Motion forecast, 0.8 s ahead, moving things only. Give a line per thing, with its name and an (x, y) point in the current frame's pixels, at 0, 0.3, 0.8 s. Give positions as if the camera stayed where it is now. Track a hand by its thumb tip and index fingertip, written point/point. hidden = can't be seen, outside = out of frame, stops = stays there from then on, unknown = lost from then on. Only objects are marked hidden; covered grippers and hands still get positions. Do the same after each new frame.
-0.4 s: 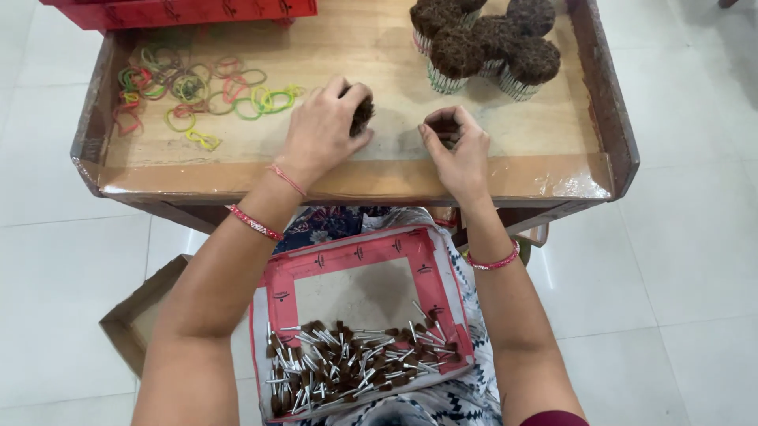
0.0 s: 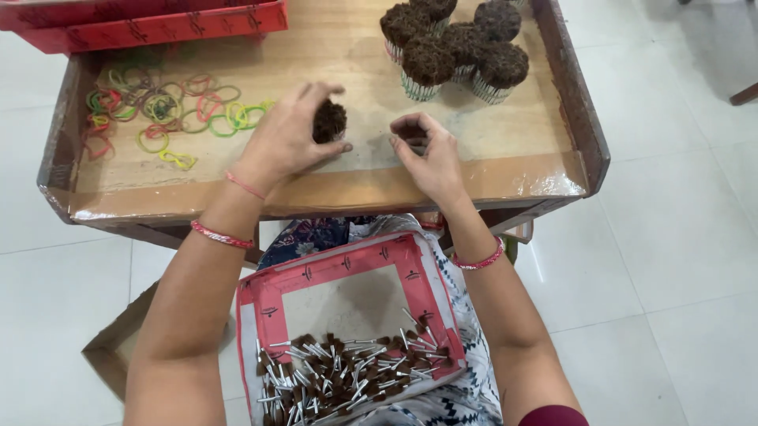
bundle of brown-bristled brushes: (328, 121) (317, 119) (338, 107)
left hand: (345, 142)/(335, 86) (330, 153)/(301, 90) (349, 128)/(347, 78)
right hand: (394, 135)/(399, 125) (356, 142)/(341, 110) (398, 147)/(390, 117)

